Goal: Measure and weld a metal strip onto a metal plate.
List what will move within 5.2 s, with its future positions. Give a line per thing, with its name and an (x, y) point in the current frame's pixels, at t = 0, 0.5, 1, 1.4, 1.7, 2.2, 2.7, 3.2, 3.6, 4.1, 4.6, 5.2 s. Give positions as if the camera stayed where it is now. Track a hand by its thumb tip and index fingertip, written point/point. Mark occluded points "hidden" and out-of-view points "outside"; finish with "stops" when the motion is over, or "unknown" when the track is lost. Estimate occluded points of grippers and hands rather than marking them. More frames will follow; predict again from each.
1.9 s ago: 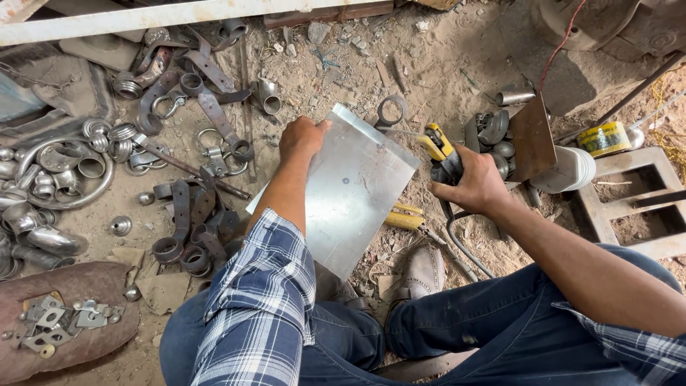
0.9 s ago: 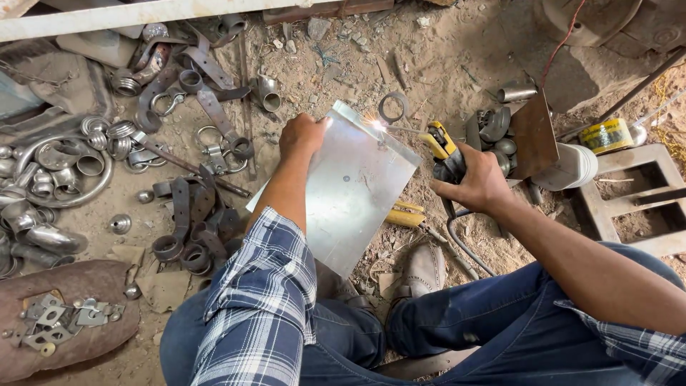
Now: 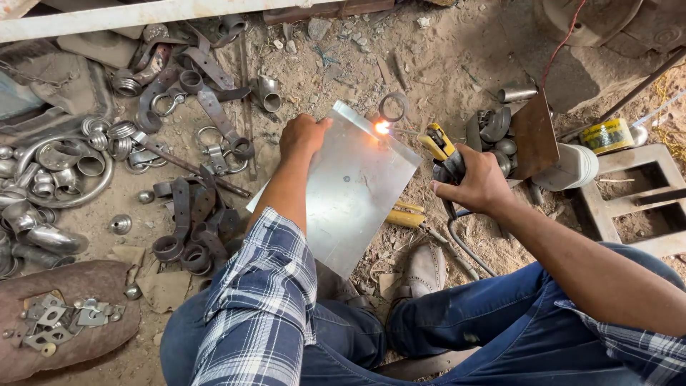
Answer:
yellow and black electrode holder: (446, 155) (446, 154) (449, 156) (451, 155) (452, 153) (462, 145) (463, 137) (455, 166) (456, 172) (466, 173) stops
right hand: (434, 187)/(451, 167) (433, 186)/(449, 163) (439, 189)/(451, 164) (440, 187)/(454, 159) (440, 186)/(456, 160) (448, 175)/(469, 161) (454, 169)/(478, 146) (474, 175)/(460, 160) (474, 175)/(457, 165) (441, 175)/(440, 154) (433, 250)/(412, 210) (416, 272)/(396, 240)

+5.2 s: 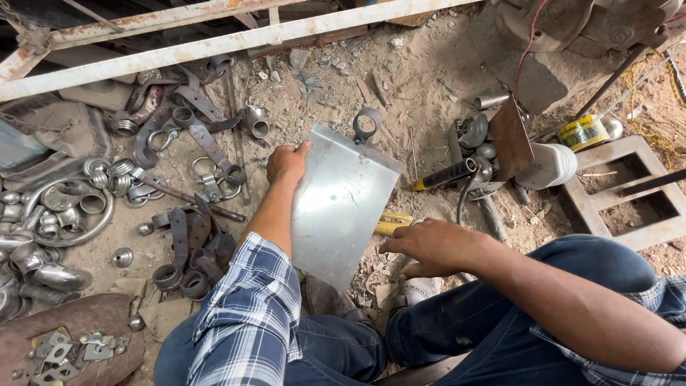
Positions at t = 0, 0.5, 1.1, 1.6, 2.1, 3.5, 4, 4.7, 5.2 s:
square metal plate with ring bracket: (336, 202) (349, 182) (350, 178) (342, 173) stops
left hand: (309, 143)/(302, 159) (306, 140)/(301, 155) (300, 140)/(291, 149) (324, 169)/(319, 159) (269, 200)/(259, 186) (252, 200)/(268, 180) (295, 237)/(292, 235) (302, 236)/(304, 211) (295, 227)/(299, 207)
right hand: (404, 281)/(382, 252) (407, 281)/(384, 249) (405, 282)/(384, 252) (490, 204)/(477, 159) (491, 215)/(472, 164) (469, 174)/(460, 151) (463, 188)/(454, 169) stops

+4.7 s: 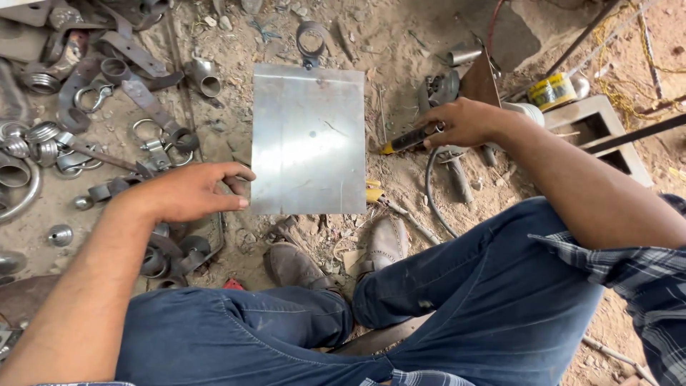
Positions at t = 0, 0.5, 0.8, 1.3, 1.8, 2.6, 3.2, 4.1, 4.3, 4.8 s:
left hand: (247, 206)/(252, 179) (239, 196)/(246, 174) (219, 196)/(222, 165) (206, 344)/(205, 327) (226, 341)/(224, 337) outside outside (201, 199)/(198, 180) (202, 191)/(201, 169) (232, 198)/(231, 175)
right hand: (427, 147)/(419, 126) (425, 149)/(416, 126) (422, 144)/(414, 123) (425, 118)/(419, 102) (414, 131)/(410, 111) (420, 124)/(417, 108) (430, 133)/(424, 106) (521, 251)/(526, 257) (511, 255)/(513, 254) (570, 219)/(561, 217)

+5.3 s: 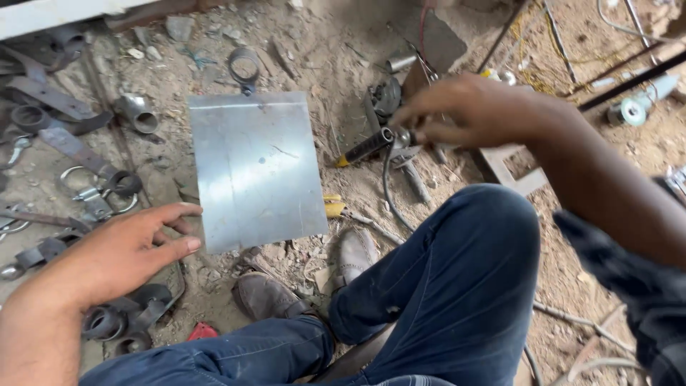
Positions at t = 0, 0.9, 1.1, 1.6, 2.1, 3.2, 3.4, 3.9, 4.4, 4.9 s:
steel chisel: hidden hidden hidden hidden hidden (246, 275) (246, 275) (246, 275) (242, 290) (264, 227)
left hand: (204, 243)/(199, 213) (168, 246)/(163, 214) (159, 252)/(160, 220) (152, 254)/(148, 223) (152, 254)/(147, 225) (196, 300)/(185, 278) (233, 289)/(220, 291) (251, 278)/(239, 279) (238, 297)/(222, 291) (267, 231)/(276, 238)
right hand: (418, 138)/(395, 127) (375, 127)/(367, 110) (369, 132)/(361, 114) (372, 124)/(365, 107) (376, 124)/(369, 106) (332, 117)/(317, 96) (335, 116)/(321, 94) (330, 128)/(317, 110) (315, 152)/(303, 132) (267, 228)/(242, 214)

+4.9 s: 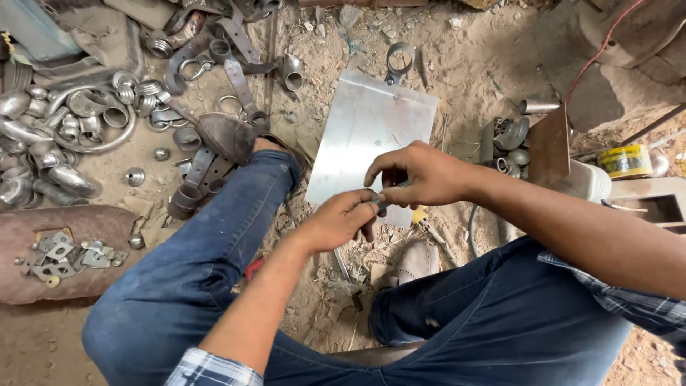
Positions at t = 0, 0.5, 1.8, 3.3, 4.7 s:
square metal plate with ring bracket: (372, 145) (372, 145) (343, 170) (345, 176) (349, 179)
steel chisel: (376, 206) (451, 135) (454, 95) (410, 113) (410, 109)
left hand: (380, 210)/(381, 219) (380, 241)/(366, 240) (323, 214)/(327, 222) (327, 213)/(324, 236) (322, 215)/(316, 240)
right hand: (386, 206)/(367, 186) (459, 138)/(450, 122) (467, 66)/(476, 75) (409, 110)/(422, 105) (407, 101)/(421, 103)

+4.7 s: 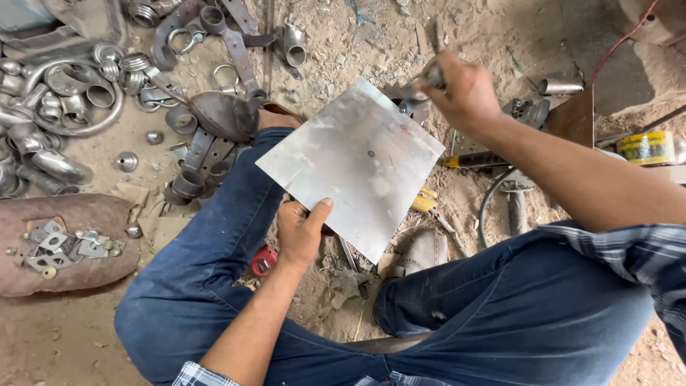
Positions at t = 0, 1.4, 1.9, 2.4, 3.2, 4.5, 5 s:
steel chisel: (421, 84) (419, 87) (420, 67) (422, 90) (424, 95) (415, 92) (412, 92)
left hand: (326, 202)/(319, 228) (320, 207)/(324, 218) (315, 210)/(314, 229) (315, 208)/(316, 222) (314, 208)/(317, 223) (312, 208)/(315, 221) (309, 208)/(308, 225)
right hand: (419, 75)/(434, 78) (414, 88)/(432, 84) (422, 64)/(436, 61) (417, 92)/(431, 89) (424, 92)/(440, 89) (412, 99)/(425, 82) (408, 98)/(431, 87)

